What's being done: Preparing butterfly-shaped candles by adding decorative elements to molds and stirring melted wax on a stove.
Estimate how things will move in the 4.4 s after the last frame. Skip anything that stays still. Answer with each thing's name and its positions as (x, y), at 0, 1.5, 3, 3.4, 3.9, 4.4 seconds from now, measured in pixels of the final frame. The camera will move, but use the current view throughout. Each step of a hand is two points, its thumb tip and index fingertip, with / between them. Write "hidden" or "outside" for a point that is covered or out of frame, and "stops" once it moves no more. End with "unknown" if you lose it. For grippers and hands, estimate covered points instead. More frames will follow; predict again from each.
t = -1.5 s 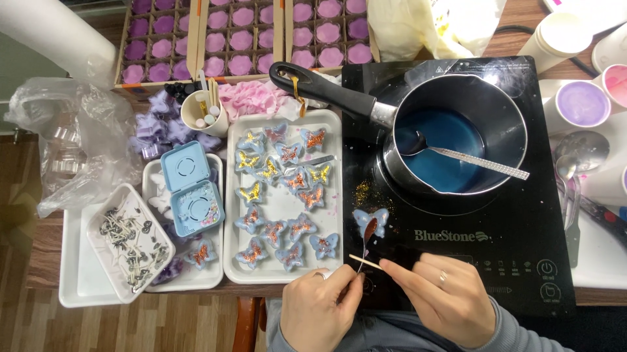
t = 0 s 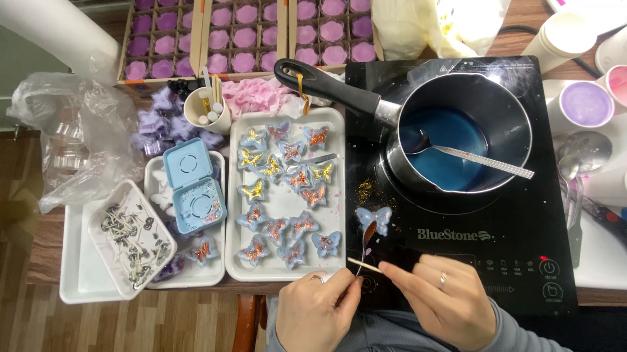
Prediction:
small metal spoon with copper glitter: (363, 253) (355, 253) (350, 242) (349, 242) (352, 248) (352, 253)
flat wooden stick: (370, 267) (360, 267) (357, 255) (357, 256) (365, 270) (365, 275)
left hand: (357, 281)/(348, 285) (350, 279)/(339, 288) (348, 267)/(335, 278) (346, 267)/(334, 279) (348, 274)/(336, 286) (347, 282)/(336, 293)
right hand: (397, 284)/(387, 260) (387, 285)/(376, 260) (378, 268)/(368, 246) (380, 270)/(370, 248) (388, 281)/(378, 260) (391, 289)/(379, 266)

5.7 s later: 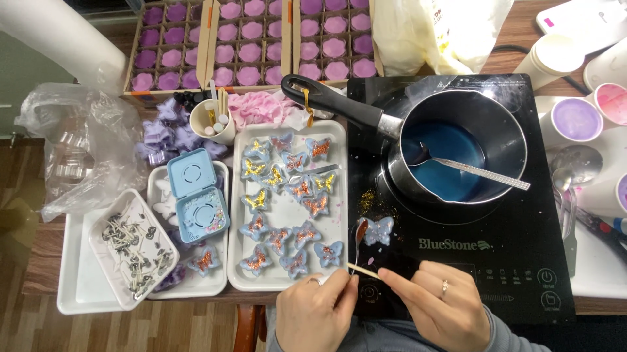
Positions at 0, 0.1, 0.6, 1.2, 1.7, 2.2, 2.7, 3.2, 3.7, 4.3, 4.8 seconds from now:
small metal spoon with copper glitter: (357, 250) (355, 250) (357, 250) (367, 254) (367, 255) (367, 255) (372, 255) (372, 257) (372, 258) (375, 255) (375, 252)
flat wooden stick: (370, 273) (368, 266) (366, 265) (378, 269) (378, 263) (379, 270) (380, 271) (379, 275) (379, 280) (391, 264) (393, 258)
left hand: (354, 279)/(342, 289) (352, 275)/(341, 287) (353, 276)/(341, 287) (360, 282)/(349, 294) (361, 282)/(349, 293) (361, 283)/(348, 295) (364, 284)/(352, 294) (366, 285)/(357, 291) (364, 286)/(358, 287) (368, 281)/(356, 293) (372, 273)/(357, 286)
right hand: (397, 286)/(384, 262) (396, 283)/(384, 259) (391, 278)/(378, 254) (408, 282)/(392, 261) (409, 281)/(394, 258) (410, 282)/(396, 260) (408, 285)/(394, 263) (409, 289)/(395, 269) (408, 291)/(394, 271) (417, 278)/(404, 256) (417, 274)/(408, 253)

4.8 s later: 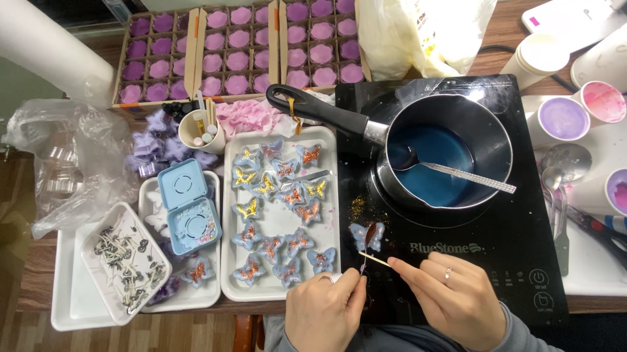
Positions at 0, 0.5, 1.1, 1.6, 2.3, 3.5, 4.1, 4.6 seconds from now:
small metal spoon with copper glitter: (365, 256) (366, 256) (364, 263) (363, 266) (363, 267) (342, 257) (305, 249) (256, 241)
flat wooden stick: (382, 262) (382, 265) (384, 273) (379, 270) (379, 278) (382, 221) (345, 214) (286, 197)
light blue butterfly candle: (366, 236) (366, 236) (366, 236) (366, 236) (366, 236) (368, 234) (326, 223) (278, 208)
left hand: (363, 278)/(349, 291) (363, 280)/(350, 292) (359, 291)/(345, 302) (358, 292)/(343, 306) (357, 295)/(343, 307) (337, 284)/(329, 293) (303, 281)/(295, 289) (262, 269)/(259, 270)
right hand: (407, 277)/(397, 257) (408, 278)/(398, 259) (410, 285)/(398, 265) (406, 285)/(394, 265) (407, 289)/(394, 270) (371, 254)/(372, 206) (330, 244)/(326, 205) (283, 224)/(283, 188)

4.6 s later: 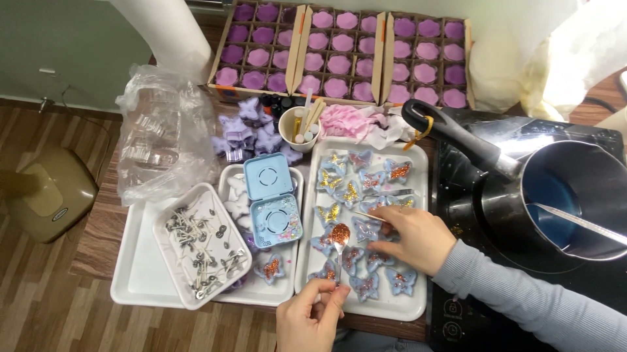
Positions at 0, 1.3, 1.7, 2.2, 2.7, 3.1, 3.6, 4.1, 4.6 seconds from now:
small metal spoon with copper glitter: (339, 258) (335, 255) (337, 268) (371, 287) (407, 278) (408, 274) (401, 270) (400, 273) (372, 305)
flat wooden stick: (376, 219) (373, 217) (388, 242) (415, 262) (442, 268) (442, 270) (436, 264) (429, 262) (390, 262)
light blue butterfly candle: (366, 229) (350, 232) stops
left hand: (344, 289)/(337, 289) (343, 282)/(336, 288) (341, 293)/(339, 299) (368, 309)/(364, 319) (410, 298)/(397, 305) (415, 292)/(401, 300) (422, 286)/(399, 292) (412, 292)/(394, 299) (353, 299)/(345, 296)
right hand: (371, 247)/(371, 209) (375, 228)/(370, 205) (398, 251)/(392, 239) (425, 271)/(413, 255) (455, 278)/(441, 262) (451, 279)/(441, 261) (448, 274)/(437, 259) (442, 272)/(430, 257) (401, 271)/(392, 255)

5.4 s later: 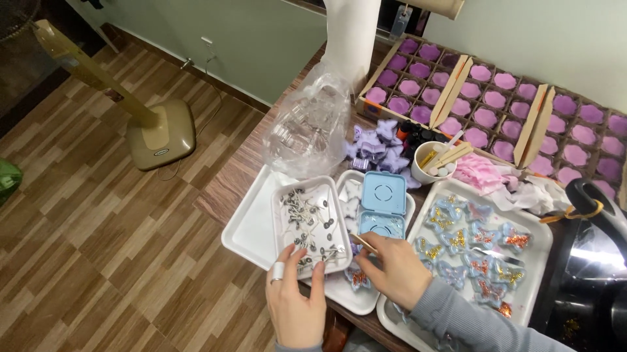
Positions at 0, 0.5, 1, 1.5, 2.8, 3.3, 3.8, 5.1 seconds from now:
flat wooden stick: (367, 245) (350, 231) (318, 236) (362, 218) (424, 184) (426, 209) (425, 213) (438, 220)
small white tray of candle wicks: (312, 228) (308, 223) (293, 213) stops
blue hinged bead box: (382, 213) (382, 213) (382, 213) (382, 213) (391, 214) (391, 225) (388, 229) (405, 218)
left hand: (320, 266)/(302, 253) (287, 237)/(268, 229) (264, 209)/(249, 204) (304, 219)/(285, 203) (390, 258)/(364, 204) (387, 256)/(368, 208) (380, 258)/(371, 219) (404, 240)/(390, 214)
right hand: (359, 258)/(359, 242) (345, 243)/(345, 224) (317, 249)/(314, 238) (360, 222)/(357, 212) (411, 201)/(415, 184) (420, 218)/(409, 203) (411, 226)/(413, 206) (417, 237)/(428, 196)

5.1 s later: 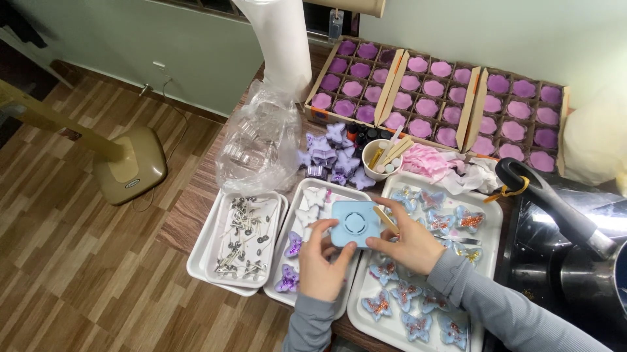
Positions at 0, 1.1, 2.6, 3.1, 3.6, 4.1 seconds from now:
flat wooden stick: (387, 221) (386, 206) (352, 195) (359, 191) (388, 145) (392, 152)
blue hinged bead box: (356, 224) (364, 217) (343, 195) (343, 189) stops
left hand: (354, 247)/(339, 222) (355, 242)/(333, 209) (332, 218)/(322, 185) (334, 213)/(326, 183) (358, 208)/(349, 187) (367, 202)/(359, 182)
right hand: (368, 242)/(376, 199) (377, 222)/(386, 198) (347, 223)/(361, 174) (349, 216)/(360, 179) (391, 158)/(379, 161) (375, 158)/(375, 153)

